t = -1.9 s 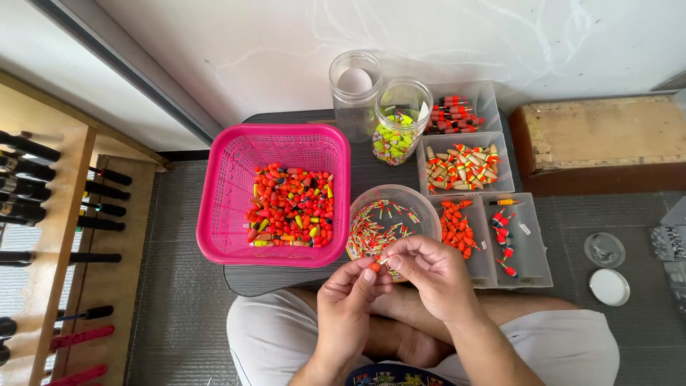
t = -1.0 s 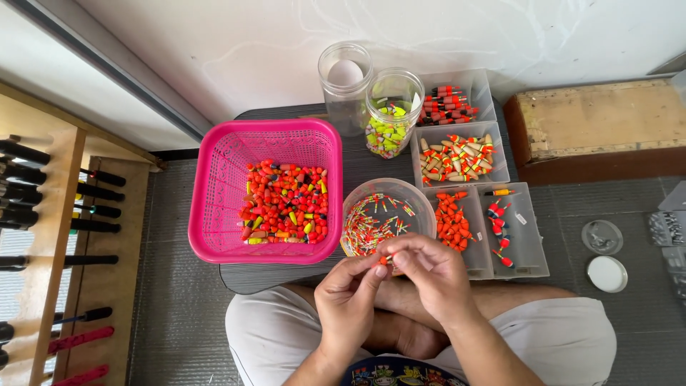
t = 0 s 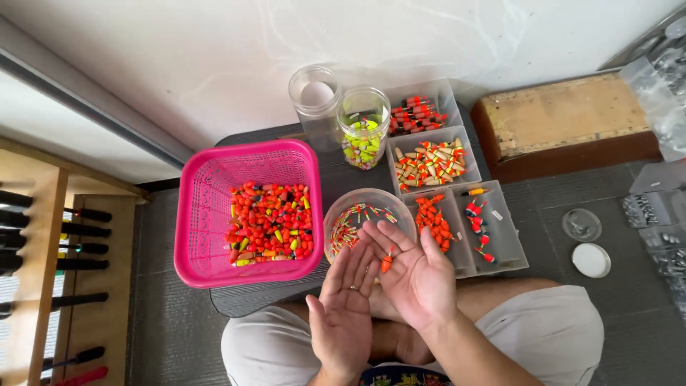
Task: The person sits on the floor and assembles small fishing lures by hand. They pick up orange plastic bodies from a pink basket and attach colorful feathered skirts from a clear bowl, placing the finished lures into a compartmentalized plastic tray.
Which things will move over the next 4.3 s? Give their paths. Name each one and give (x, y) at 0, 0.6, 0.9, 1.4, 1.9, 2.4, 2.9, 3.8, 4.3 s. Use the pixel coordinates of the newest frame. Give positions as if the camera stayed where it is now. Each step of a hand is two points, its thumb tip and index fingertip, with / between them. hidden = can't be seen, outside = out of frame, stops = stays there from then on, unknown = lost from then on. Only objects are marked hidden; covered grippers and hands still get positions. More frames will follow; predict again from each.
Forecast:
small orange float body: hidden hidden hidden hidden hidden hidden (361, 305) (358, 268) (349, 277)
left hand: (308, 298)/(346, 249) (271, 311)/(274, 276) (244, 227)/(244, 204) (251, 199)/(253, 206) (260, 206)/(261, 211) (250, 219)/(264, 209) (366, 310)/(365, 295) (362, 275)/(358, 261) (353, 284)/(350, 268)
right hand: (424, 226)/(381, 225) (528, 199)/(487, 178) (506, 218)/(482, 205) (443, 238)/(437, 234) (381, 213)/(375, 209) (373, 216)/(373, 220) (377, 219)/(375, 227) (382, 234)/(380, 233) (383, 242)/(378, 245)

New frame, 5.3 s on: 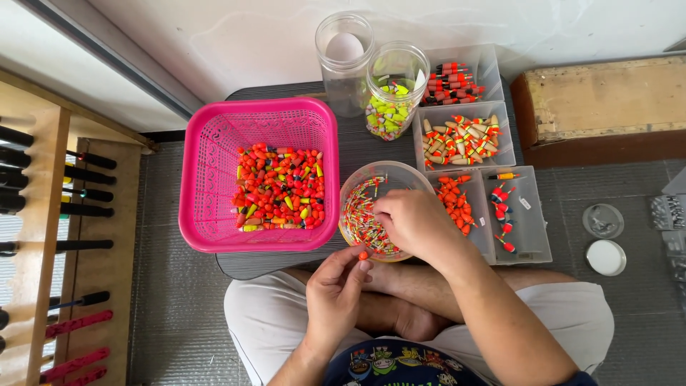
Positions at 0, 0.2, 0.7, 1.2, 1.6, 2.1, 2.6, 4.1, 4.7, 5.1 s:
left hand: (364, 263)/(365, 248) (365, 263)/(366, 247) (369, 262)/(370, 244) (365, 259)/(366, 243) (365, 260)/(369, 243) (365, 259)/(369, 244) (367, 259)/(368, 244) (373, 261)/(375, 244) stops
right hand: (384, 214)/(384, 222) (386, 209)/(385, 215) (392, 237)/(392, 233) (389, 232)/(391, 239) (394, 227)/(390, 227) (401, 211)/(392, 213) (388, 225)/(386, 229) (388, 237)/(383, 239) (388, 243)/(384, 243) (383, 244)/(381, 246)

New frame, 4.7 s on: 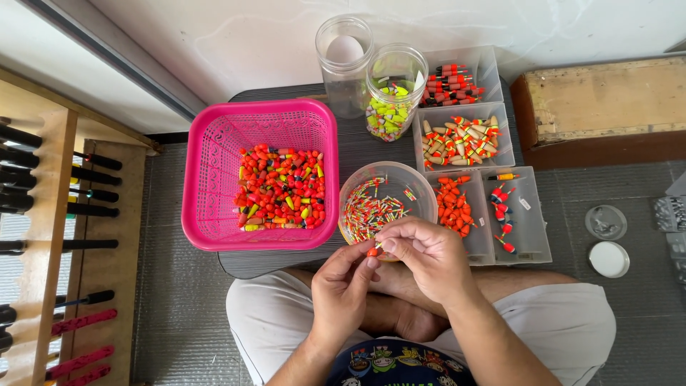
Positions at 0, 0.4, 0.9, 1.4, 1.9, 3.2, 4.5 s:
thin striped float stem: hidden hidden hidden hidden hidden (378, 216) (382, 241)
right hand: (386, 242)/(382, 242) (381, 243)/(379, 244) (405, 227)/(393, 226) (391, 242)/(388, 249) (401, 217)/(399, 208) (383, 216)/(383, 215) (391, 237)/(385, 237)

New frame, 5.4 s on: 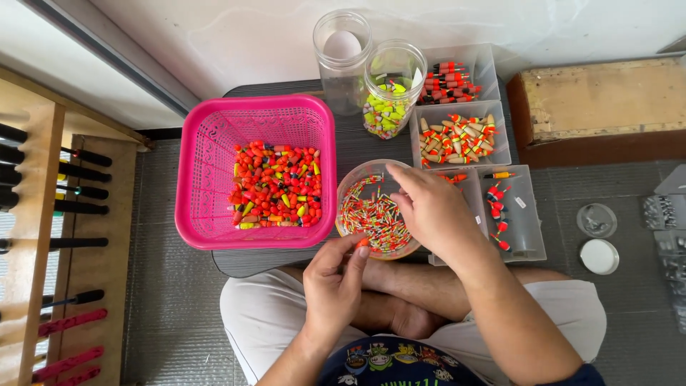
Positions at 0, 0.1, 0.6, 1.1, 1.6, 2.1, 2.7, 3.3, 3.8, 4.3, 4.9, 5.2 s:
small orange float body: (362, 243) (362, 245) (358, 247) (371, 237) (374, 231) (377, 231) (376, 226) (398, 231) (441, 215) hidden hidden hidden
thin striped float stem: hidden hidden hidden hidden (382, 222) (381, 225) (394, 225) (407, 226) (451, 209) hidden hidden hidden
left hand: (365, 249)/(363, 236) (364, 251)/(363, 238) (358, 254)/(358, 240) (373, 243)/(373, 229) (377, 237)/(375, 221) (378, 238)/(375, 222) (376, 232)/(371, 220) (387, 253)/(398, 218) (322, 288)/(353, 228) (292, 297)/(299, 258) (265, 361)/(269, 334) (264, 373)/(265, 353)
right hand: (396, 194)/(389, 165) (394, 195)/(384, 195) (374, 220)/(378, 224) (379, 204)/(371, 208) (388, 216)/(379, 215) (389, 219)/(380, 218) (393, 215)/(382, 200) (432, 198)/(394, 192) (501, 184)/(436, 171) (604, 231)/(546, 197) (643, 320)/(627, 301) (601, 317)/(587, 308)

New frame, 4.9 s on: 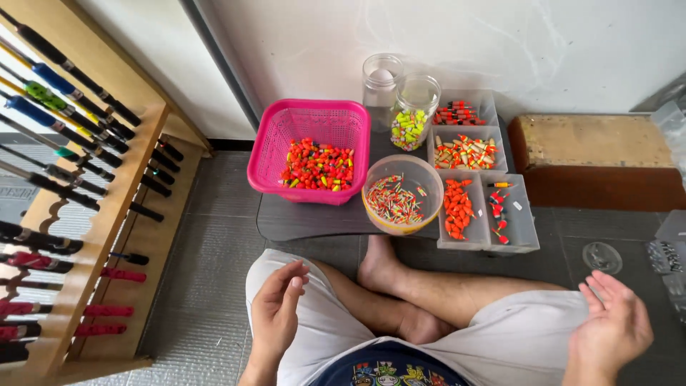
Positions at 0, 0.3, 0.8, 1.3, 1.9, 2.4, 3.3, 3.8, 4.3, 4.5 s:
left hand: (296, 280)/(300, 264) (300, 271)/(302, 258) (315, 154)/(313, 160) (320, 148)/(322, 153) (394, 198)/(392, 187) (386, 203)/(387, 192) (393, 189)/(393, 178) stops
right hand: (618, 292)/(605, 280) (572, 268)/(562, 265) (468, 234)/(461, 227) (444, 183)/(439, 176) (411, 188)/(408, 184) (401, 226)/(406, 215) (403, 188)/(402, 186) stops

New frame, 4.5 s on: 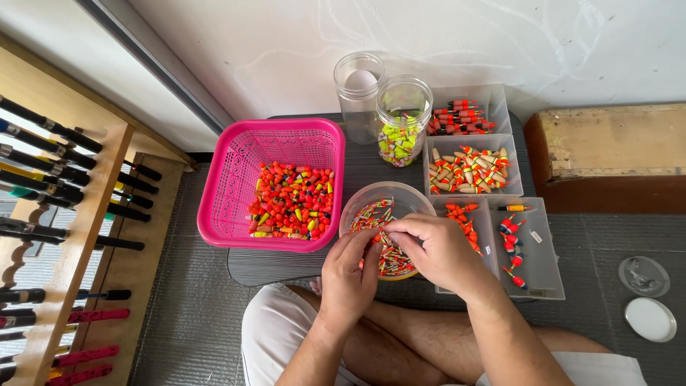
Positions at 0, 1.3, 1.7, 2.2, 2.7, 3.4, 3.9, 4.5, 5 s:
right hand: (390, 235)/(383, 229) (392, 236)/(383, 225) (396, 229)/(387, 226) (392, 232)/(391, 230) (390, 242)/(395, 242) (396, 233)/(390, 228) (393, 234)/(390, 231) (393, 221)/(386, 208) (383, 247)/(390, 254)

